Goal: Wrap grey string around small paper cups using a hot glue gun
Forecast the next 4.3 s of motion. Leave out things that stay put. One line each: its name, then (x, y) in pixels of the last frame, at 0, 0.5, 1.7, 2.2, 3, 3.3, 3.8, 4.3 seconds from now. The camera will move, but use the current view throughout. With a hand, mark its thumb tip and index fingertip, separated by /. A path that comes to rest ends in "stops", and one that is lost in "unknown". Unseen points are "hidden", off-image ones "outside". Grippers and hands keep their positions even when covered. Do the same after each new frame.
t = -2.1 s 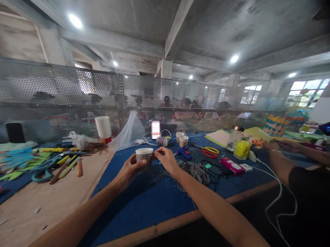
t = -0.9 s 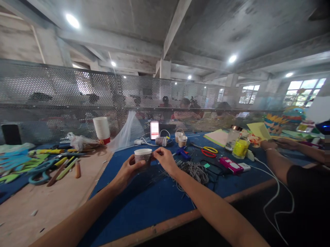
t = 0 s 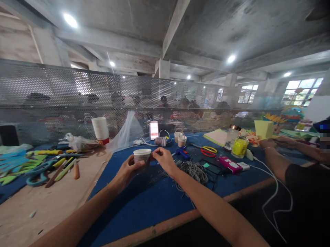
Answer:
right hand: (152, 153)/(152, 156) (152, 151)/(151, 152) (151, 154)/(152, 154) (151, 154)/(152, 155) (150, 154)/(151, 155) (153, 151)/(152, 149) (141, 163)/(148, 156) (142, 167)/(148, 160)

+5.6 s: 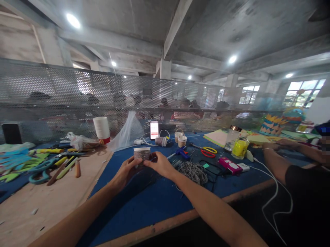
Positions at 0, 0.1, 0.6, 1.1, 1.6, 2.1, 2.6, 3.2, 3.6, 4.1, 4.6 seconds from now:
right hand: (143, 163)/(149, 159) (143, 163)/(149, 159) (143, 164)/(148, 159) (144, 162)/(148, 157) (146, 159)/(150, 157) (148, 158)/(149, 159) (149, 155)/(149, 160) (151, 154)/(150, 159) stops

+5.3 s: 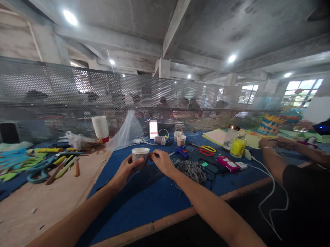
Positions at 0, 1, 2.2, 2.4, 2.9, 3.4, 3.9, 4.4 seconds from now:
small paper cup wrapped in grey string: (140, 156) (140, 156) (139, 157) (140, 156) (137, 156) (136, 154) (138, 156) (134, 152)
blue hot glue gun: (181, 152) (181, 152) (180, 150) (181, 149) (176, 134) (159, 141) (152, 146) (153, 147)
bundle of grey string: (191, 171) (191, 171) (183, 174) stops
left hand: (144, 158)/(144, 153) (144, 157)/(144, 153) (143, 157)/(144, 153) (143, 157)/(144, 153) (141, 156)/(142, 152) (140, 155)/(141, 150) (141, 155)/(145, 153) (137, 153)/(137, 148)
right hand: (152, 155)/(150, 160) (152, 157)/(148, 159) (180, 153)/(184, 148) (182, 151)/(184, 149) (174, 138)/(173, 141) (153, 145)/(152, 148) (146, 153)/(145, 153) (151, 154)/(151, 148)

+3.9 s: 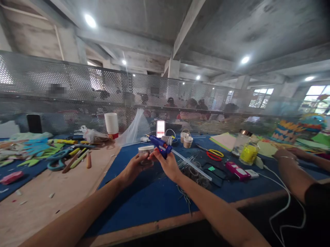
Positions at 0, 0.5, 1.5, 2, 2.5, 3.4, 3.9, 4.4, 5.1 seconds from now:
small paper cup wrapped in grey string: (146, 154) (143, 149) (140, 148) stops
blue hot glue gun: (161, 145) (162, 146) (156, 153) (156, 153) (155, 155) (156, 154) stops
left hand: (149, 154)/(153, 152) (145, 151)/(145, 146) stops
right hand: (155, 151)/(153, 151) (159, 153)/(160, 147) (154, 160)/(155, 159) (154, 159)/(155, 160) (153, 161)/(156, 162) (153, 160)/(159, 162) (154, 159)/(160, 162) stops

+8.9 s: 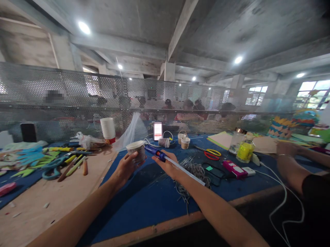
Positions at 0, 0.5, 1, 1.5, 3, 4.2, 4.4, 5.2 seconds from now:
small paper cup wrapped in grey string: (136, 151) (136, 151) (135, 152) (134, 154) (136, 154) (142, 155) stops
blue hot glue gun: (156, 152) (156, 151) (160, 149) hidden (183, 154) stops
left hand: (139, 153)/(141, 149) (138, 152)/(142, 149) (135, 150)/(139, 149) (134, 151)/(137, 152) (139, 153)/(139, 152) (145, 157)/(145, 153) stops
right hand: (153, 158)/(159, 161) (154, 157)/(159, 160) (157, 153)/(159, 153) unknown

